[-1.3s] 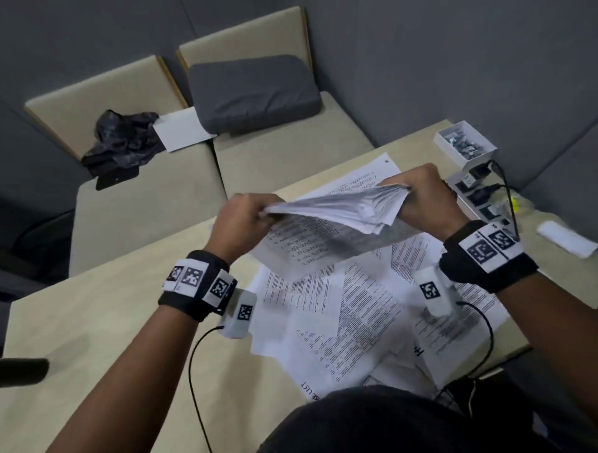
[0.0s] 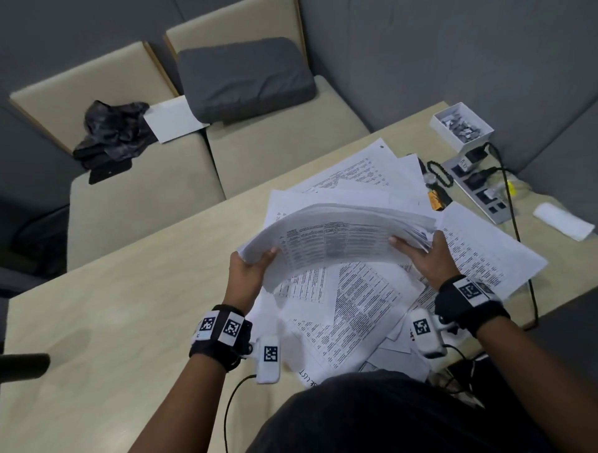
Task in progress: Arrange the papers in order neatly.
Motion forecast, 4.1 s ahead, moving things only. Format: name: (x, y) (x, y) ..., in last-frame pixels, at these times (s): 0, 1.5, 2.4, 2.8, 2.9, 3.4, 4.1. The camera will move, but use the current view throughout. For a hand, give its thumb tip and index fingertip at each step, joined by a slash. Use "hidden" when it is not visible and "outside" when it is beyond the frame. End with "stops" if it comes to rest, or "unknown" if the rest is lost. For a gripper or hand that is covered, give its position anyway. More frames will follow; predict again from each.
thick stack of printed papers: (338, 238) (263, 312) (277, 317) (290, 311) (293, 310) (296, 313) (306, 311)
printed sheets marked Task List: (360, 313) (361, 307) (360, 315) (391, 305) (396, 302) (395, 296) (431, 219)
left hand: (275, 249)/(267, 243) (240, 304)/(230, 313) (252, 299)/(237, 312) (267, 295)/(252, 301) (269, 295)/(253, 299) (271, 298)/(253, 299) (283, 299)/(268, 301)
right hand: (390, 239)/(410, 240) (402, 313)/(409, 317) (394, 296)/(404, 287) (427, 296)/(435, 291) (435, 284)/(443, 290) (449, 274)/(449, 268) (452, 177)/(443, 167)

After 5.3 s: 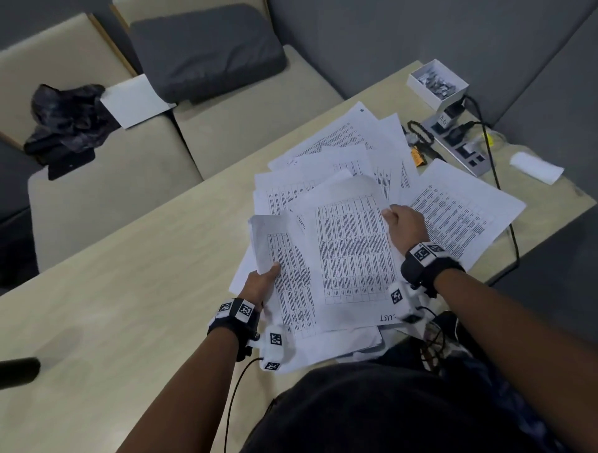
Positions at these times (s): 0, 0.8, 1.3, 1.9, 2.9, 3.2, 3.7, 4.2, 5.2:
thick stack of printed papers: (292, 290) (282, 286) (272, 272) (319, 227) (301, 183) (257, 236) (265, 273) (260, 279) (244, 287)
printed sheets marked Task List: (350, 252) (338, 258) (326, 260) hidden hidden hidden hidden hidden hidden
printed table sheets: (290, 191) (290, 191) (290, 191) (290, 191) (290, 191) (290, 191) (317, 221) (305, 223) (286, 256)
left hand: (282, 262)/(279, 275) (280, 263)/(280, 275) (280, 260)/(279, 274) (288, 232)/(278, 239) (270, 199)/(269, 195) (230, 232)/(223, 244) (240, 274)/(231, 283) (235, 280)/(226, 288) (236, 253)/(249, 256)
right hand: (387, 209)/(388, 225) (368, 243)/(386, 220) (360, 257)/(377, 232) (344, 224)/(349, 202) (316, 209)/(327, 200) (371, 201)/(377, 187) (342, 220)/(356, 205) (332, 226)/(339, 214) (318, 254)/(320, 239)

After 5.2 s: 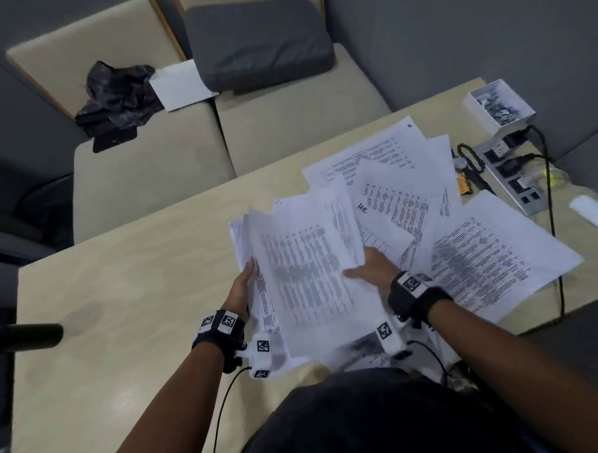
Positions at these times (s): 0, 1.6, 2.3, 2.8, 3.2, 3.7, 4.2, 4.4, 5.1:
thick stack of printed papers: (262, 294) (341, 234) (326, 213) (321, 208) (306, 221) (291, 300) (280, 295) (275, 299) (290, 295)
printed sheets headed HR: (381, 234) (381, 234) (381, 234) (381, 234) (381, 234) (355, 257) (352, 250) (345, 250) (392, 190)
left hand: (258, 260)/(271, 263) (284, 236)/(290, 223) (295, 227)/(281, 202) (289, 217)/(284, 198) (256, 235)/(257, 243) (261, 288)/(252, 299) (248, 283)/(238, 296) (243, 291)/(232, 300) (265, 283)/(257, 292)
right hand: (341, 274)/(345, 258) (356, 249)/(365, 227) (354, 222)/(368, 197) (340, 220)/(354, 210) (378, 241)/(378, 227) (375, 272)/(383, 272) (377, 246)/(391, 252) (355, 250)/(381, 239) (406, 189)/(419, 178)

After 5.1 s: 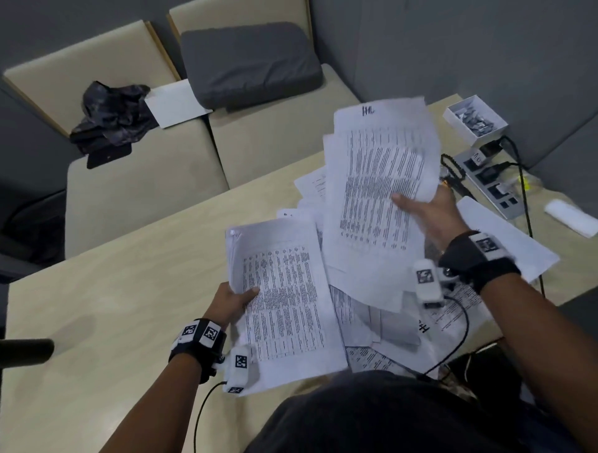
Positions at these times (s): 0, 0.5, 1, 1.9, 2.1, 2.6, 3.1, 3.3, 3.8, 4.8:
thick stack of printed papers: (284, 302) (281, 292) (317, 290) (336, 218) (334, 216) (265, 245) (284, 297) (291, 295) (278, 302) (301, 298)
printed sheets headed HR: (378, 196) (352, 268) (320, 280) hidden hidden hidden hidden hidden hidden hidden
printed table sheets: (344, 313) (344, 313) (344, 313) (344, 313) (344, 313) (344, 313) (345, 268) (348, 231) (330, 268) hidden
printed sheets with HR corner mark: (400, 217) (400, 217) (400, 217) (400, 217) (400, 217) (400, 217) (400, 217) (400, 217) (400, 217) (385, 232)
left hand: (260, 290)/(251, 299) (288, 284)/(282, 284) (293, 280)/(282, 281) (304, 234)/(293, 207) (306, 234)/(298, 213) (237, 246)/(229, 258) (257, 297)/(248, 306) (267, 293)/(257, 299) (267, 272)/(268, 276) (277, 294)/(259, 302)
right hand: (390, 194)/(404, 185) (364, 260)/(379, 242) (330, 276)/(353, 254) (352, 232)/(364, 212) (345, 230)/(358, 214) (384, 248)/(385, 238) (339, 275)/(346, 270) (359, 227)/(362, 219) (348, 263)/(353, 247) (391, 234)/(414, 241)

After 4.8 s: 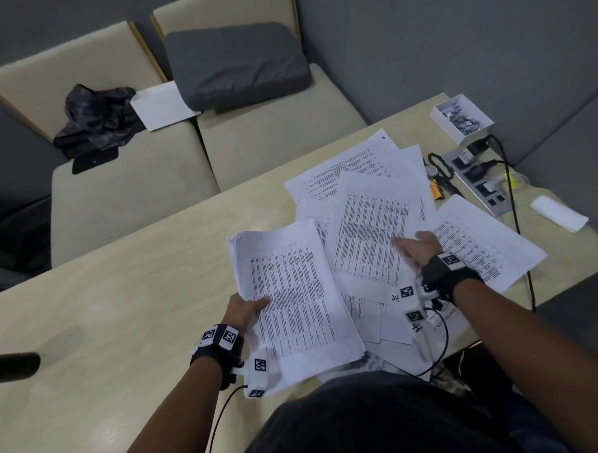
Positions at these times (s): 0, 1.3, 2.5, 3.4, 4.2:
thick stack of printed papers: (294, 301) (283, 300) (300, 208) (293, 233) (284, 310)
printed sheets with HR corner mark: (374, 235) (459, 122) (294, 238) hidden hidden
printed table sheets: (318, 224) (318, 224) (318, 224) (318, 224) (358, 215)
left hand: (269, 298)/(252, 307) (258, 299)/(249, 305) (264, 248)/(260, 239) (255, 239)/(246, 255) (260, 293)/(249, 301)
right hand: (382, 235)/(405, 241) (464, 156)/(489, 147) (330, 223)/(341, 195) (355, 247)/(357, 229) (389, 191)/(386, 194)

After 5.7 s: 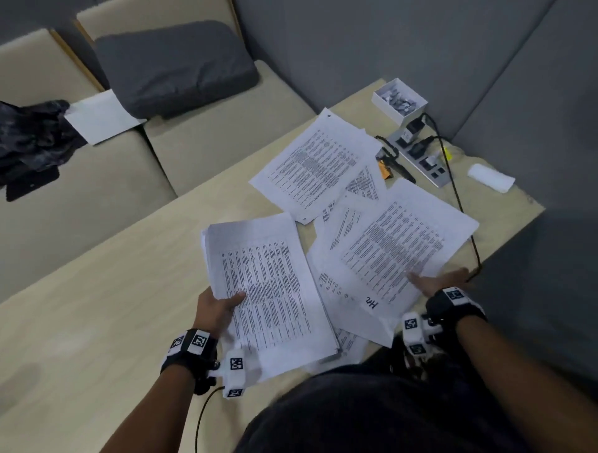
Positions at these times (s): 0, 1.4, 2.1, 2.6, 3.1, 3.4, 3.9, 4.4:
thick stack of printed papers: (267, 294) (271, 313) (248, 304) (295, 260) (298, 237) (296, 230) (289, 230) (305, 225)
printed sheets with HR corner mark: (397, 245) (351, 274) (302, 315) (298, 275) hidden hidden hidden hidden
left hand: (244, 293)/(238, 285) (249, 307)/(238, 300) (261, 282)/(257, 288) (259, 262)/(253, 258) (271, 257)/(257, 226) (262, 245)/(251, 219) (251, 221)/(242, 234) (222, 217)/(217, 194)
right hand: (404, 275)/(467, 272) (362, 277)/(372, 266) (329, 307)/(342, 287) (325, 259)/(336, 235) (326, 265)/(337, 245) (314, 270)/(325, 248) (330, 208)/(376, 136) (370, 197)/(374, 178)

